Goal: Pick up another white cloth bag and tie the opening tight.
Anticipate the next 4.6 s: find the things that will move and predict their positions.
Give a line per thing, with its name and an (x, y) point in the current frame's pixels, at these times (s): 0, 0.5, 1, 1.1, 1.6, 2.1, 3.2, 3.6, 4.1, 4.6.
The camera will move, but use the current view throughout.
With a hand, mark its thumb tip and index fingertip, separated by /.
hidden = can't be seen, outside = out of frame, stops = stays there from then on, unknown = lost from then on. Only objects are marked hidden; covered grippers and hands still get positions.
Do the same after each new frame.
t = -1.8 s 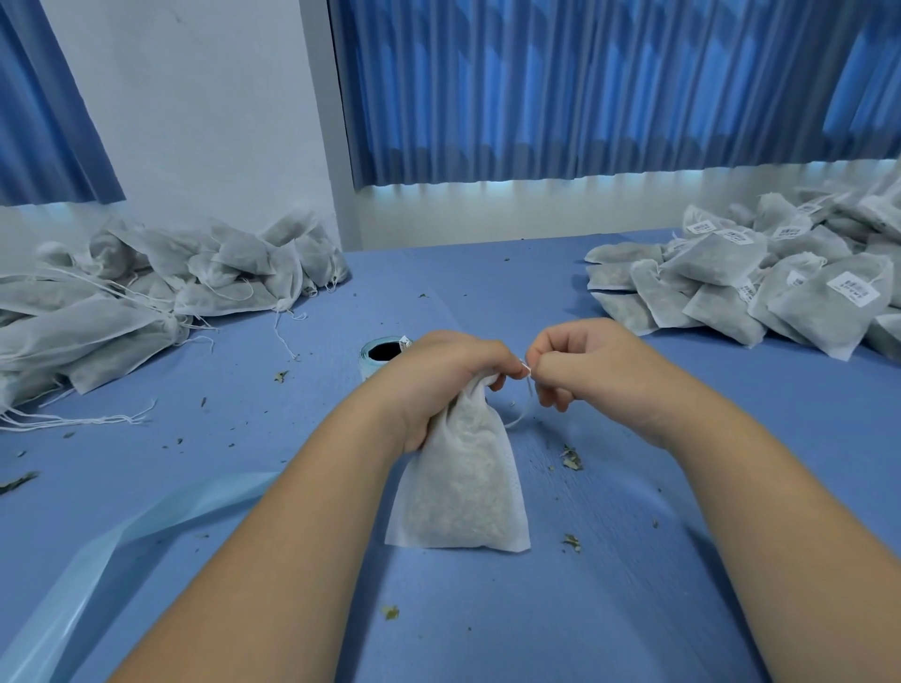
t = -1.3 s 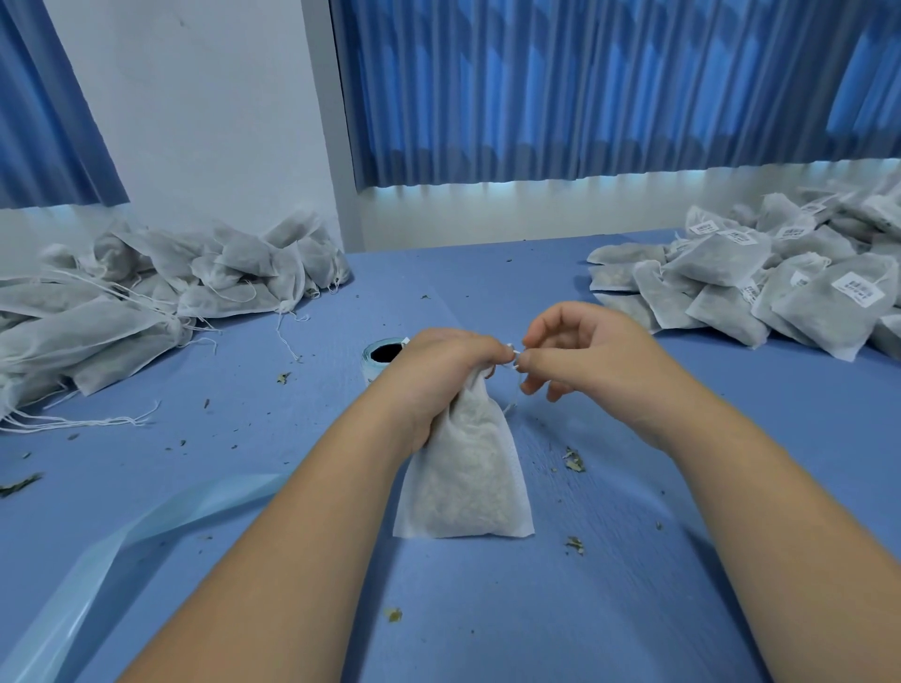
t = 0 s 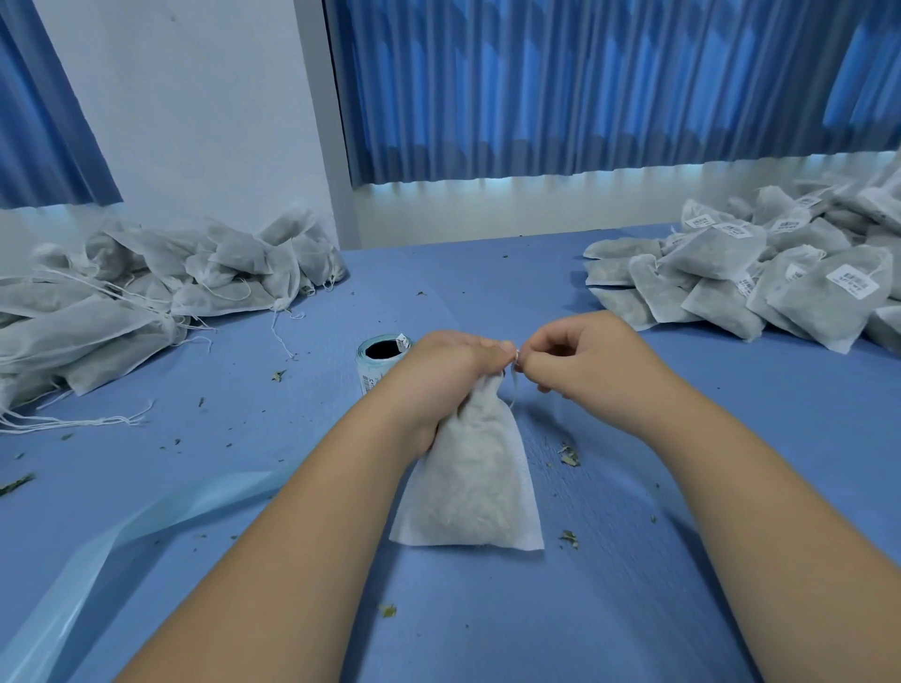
white cloth drawstring bag: (472, 476) (462, 473) (476, 470) (477, 470) (463, 465) (467, 463) (535, 454) (497, 396) (501, 382) (391, 459)
left hand: (512, 353)/(510, 376) (510, 358)/(505, 376) (505, 344)/(502, 372) (507, 345)/(504, 369) (504, 344)/(503, 358) (509, 337)/(504, 358) (559, 398)/(548, 425) (492, 315)/(481, 347) (504, 336)/(506, 360) (368, 410)/(331, 430)
right hand: (517, 360)/(517, 377) (514, 363)/(517, 374) (512, 359)/(507, 367) (510, 360)/(505, 367) (531, 343)/(536, 364) (540, 319)/(552, 328) (638, 266)/(651, 278) (500, 362)/(506, 362) (545, 359)/(494, 355) (491, 376)/(466, 364)

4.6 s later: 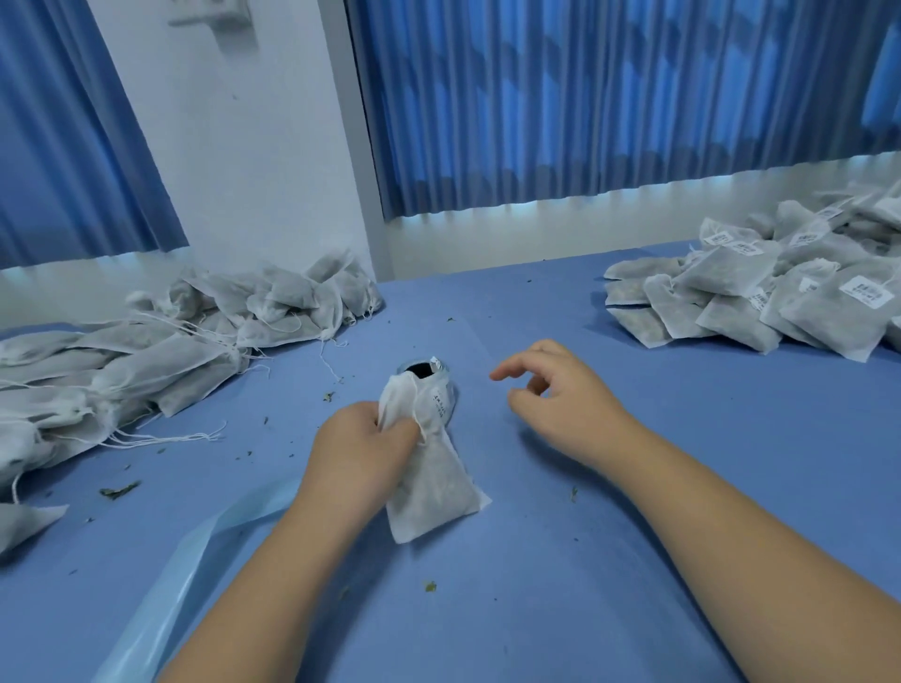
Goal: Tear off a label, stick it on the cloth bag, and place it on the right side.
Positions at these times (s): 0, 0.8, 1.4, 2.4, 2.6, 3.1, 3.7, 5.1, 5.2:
white cloth drawstring bag: (427, 465) (368, 486) (373, 487) (371, 486) (376, 485) (464, 477) (459, 479) (442, 480) (442, 483)
white barcode label: hidden hidden (410, 422) (438, 416) (417, 386) (438, 340) (427, 367) (438, 423) (434, 426)
left hand: (405, 423)/(376, 439) (338, 442)/(332, 461) (349, 447)/(334, 466) (339, 446)/(324, 468) (352, 440)/(340, 458) (452, 424)/(441, 440) (452, 453)/(466, 434) (433, 426)/(459, 405) (433, 411)/(458, 407)
right hand: (511, 391)/(488, 381) (401, 431)/(389, 426) (427, 429)/(402, 428) (460, 400)/(439, 392) (442, 395)/(408, 366) (458, 360)/(425, 344) (444, 377)/(433, 367) (476, 428)/(440, 426) (467, 425)/(438, 430)

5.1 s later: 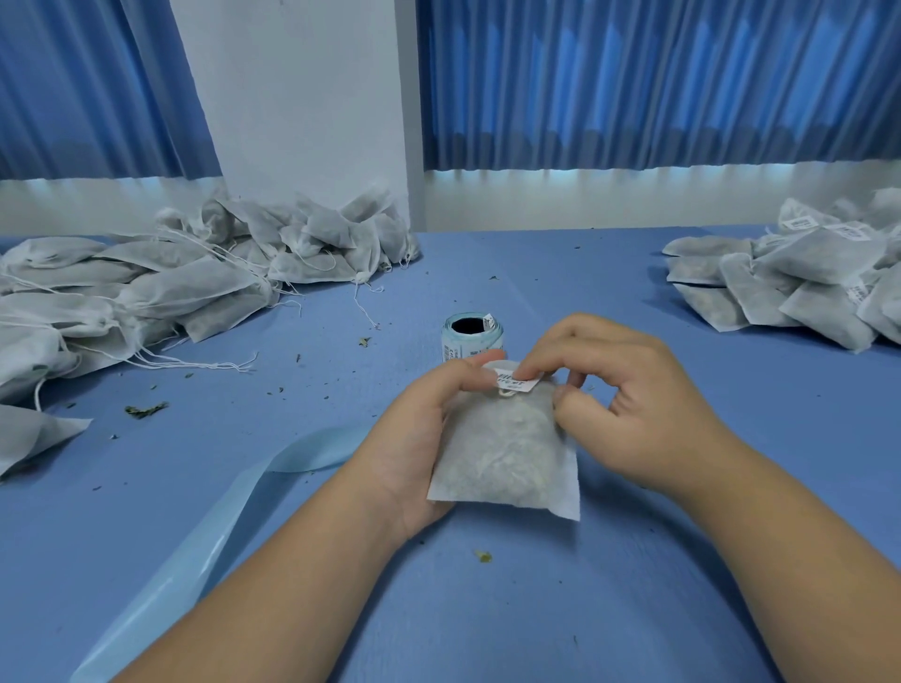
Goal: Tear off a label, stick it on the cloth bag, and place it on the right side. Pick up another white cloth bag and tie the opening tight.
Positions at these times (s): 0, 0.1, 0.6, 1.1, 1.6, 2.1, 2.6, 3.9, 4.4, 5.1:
white cloth drawstring bag: (507, 444) (508, 447) (519, 429) (536, 436) (517, 411) outside outside stops
white cloth drawstring bag: (186, 289) (186, 289) (186, 289) (186, 289) (186, 289) hidden hidden (170, 272) (152, 268) (365, 255)
white barcode label: (514, 380) (507, 384) (520, 376) (520, 378) (504, 354) outside hidden hidden hidden hidden
left hand: (508, 383)/(529, 365) (508, 366)/(533, 366) (508, 370)/(504, 338) (507, 370)/(533, 387) (482, 342)/(497, 364) (779, 364)/(785, 363) (821, 319)/(840, 311) (165, 319)/(181, 302) (183, 313)/(187, 312) (382, 244)/(397, 220)
right hand: (560, 391)/(514, 384) (547, 386)/(511, 389) (526, 377)/(504, 395) (512, 379)/(498, 385) (531, 418)/(508, 414) (841, 406)/(848, 409) outside (298, 361)/(311, 349) (279, 374)/(292, 361) (411, 291)/(415, 256)

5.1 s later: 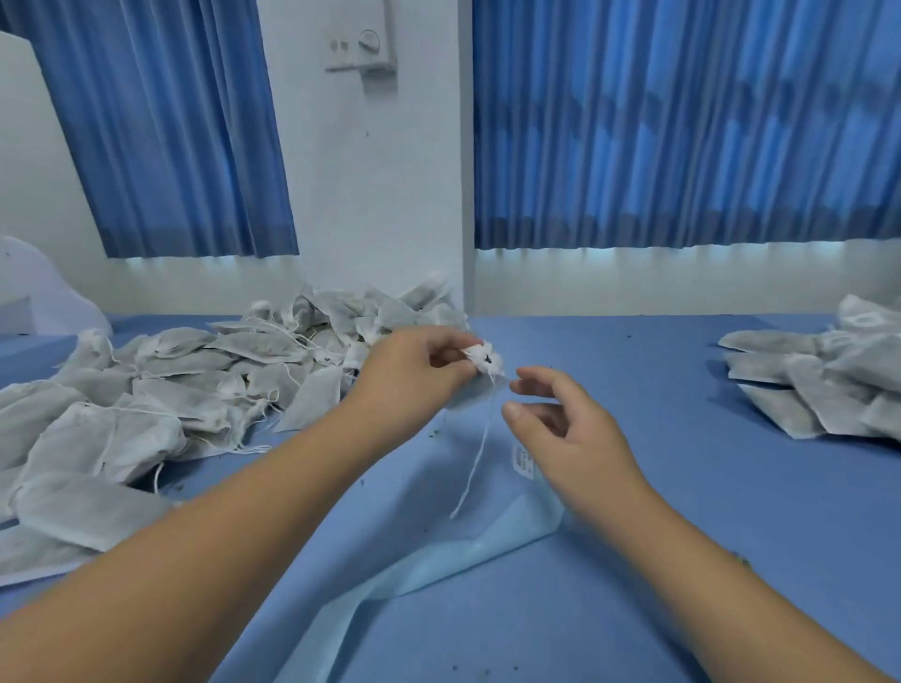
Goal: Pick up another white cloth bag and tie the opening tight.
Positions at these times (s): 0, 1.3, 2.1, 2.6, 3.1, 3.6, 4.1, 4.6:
white cloth drawstring bag: (465, 375) (733, 487) (696, 541) (681, 526) (671, 533) (678, 529) (685, 538) (678, 541)
left hand: (477, 363)/(495, 348) (740, 487)/(761, 496) (731, 479)/(762, 505) (689, 434)/(723, 456) (708, 468)/(718, 498) (684, 454)/(703, 486) (714, 478)/(722, 506) (709, 486)/(717, 503)
right hand: (504, 407)/(510, 378) (762, 430)/(766, 455) (734, 416)/(724, 434) (700, 469)/(714, 502) (704, 470)/(709, 488) (696, 465)/(694, 482) (714, 487)/(718, 492) (726, 497)/(726, 501)

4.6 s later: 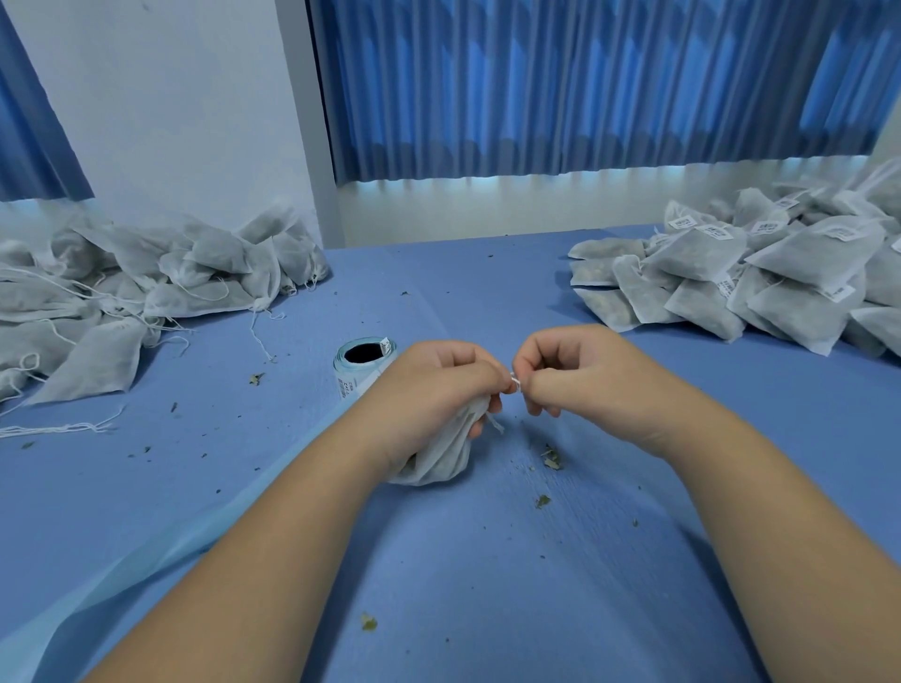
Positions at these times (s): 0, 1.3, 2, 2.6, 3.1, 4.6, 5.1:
white cloth drawstring bag: (445, 448) (465, 374) (450, 436) (449, 438) (451, 440) (453, 362) (450, 367)
left hand: (508, 385)/(509, 400) (493, 354)/(495, 371) (497, 361)/(507, 381) (492, 353)/(495, 377) (497, 357)/(502, 377) (481, 340)/(478, 361) (478, 342)/(479, 364)
right hand: (521, 393)/(518, 397) (502, 366)/(497, 383) (507, 374)/(496, 384) (503, 356)/(508, 370) (498, 370)/(498, 377) (523, 342)/(571, 351) (522, 363)/(566, 351)

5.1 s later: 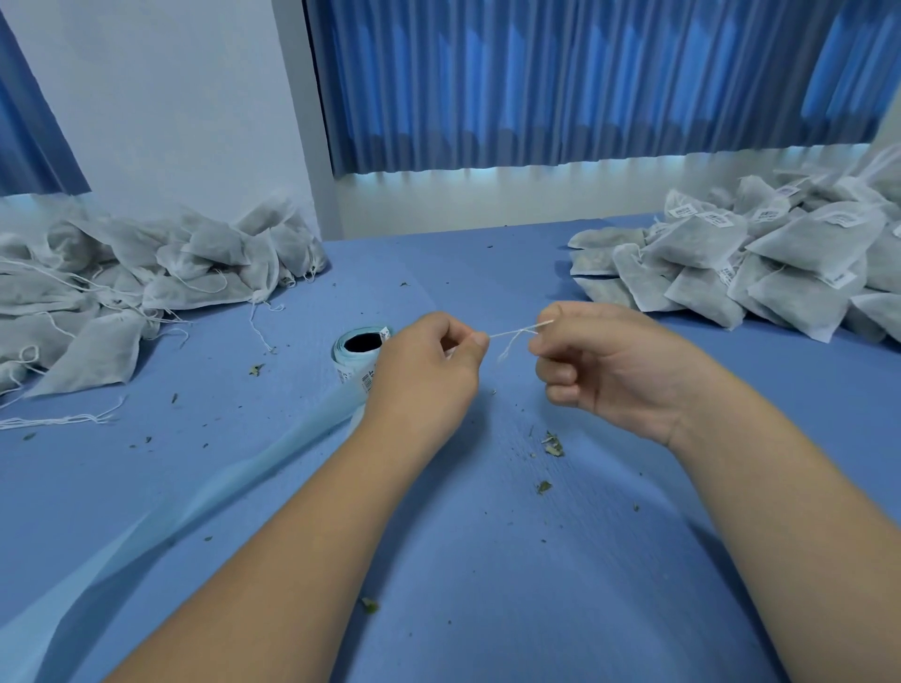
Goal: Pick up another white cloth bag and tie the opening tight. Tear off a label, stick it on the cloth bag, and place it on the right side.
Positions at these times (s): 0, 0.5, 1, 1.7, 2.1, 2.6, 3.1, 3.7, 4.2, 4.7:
white cloth drawstring bag: (450, 355) (522, 456) (494, 413) (494, 397) (499, 398) (506, 402) (502, 411) (359, 463) (332, 472) (334, 476)
white barcode label: hidden (380, 377) (380, 377) (380, 377) (380, 377) (380, 377) (380, 377) (380, 377) (363, 387) (366, 396)
left hand: (479, 330)/(479, 351) (542, 386)/(548, 393) (485, 339)/(477, 373) (495, 338)/(488, 353) (498, 340)/(497, 344) (517, 339)/(512, 348) (505, 363)/(510, 349) (325, 418)/(332, 409) (288, 422)/(291, 432) (290, 430)/(292, 436)
right hand: (523, 350)/(566, 337) (601, 281)/(623, 286) (532, 304)/(567, 305) (508, 363)/(509, 368) (497, 342)/(508, 353) (510, 368)/(521, 375) (496, 374)/(517, 363) (419, 384)/(405, 367) (380, 398)/(361, 375) (383, 397)/(376, 388)

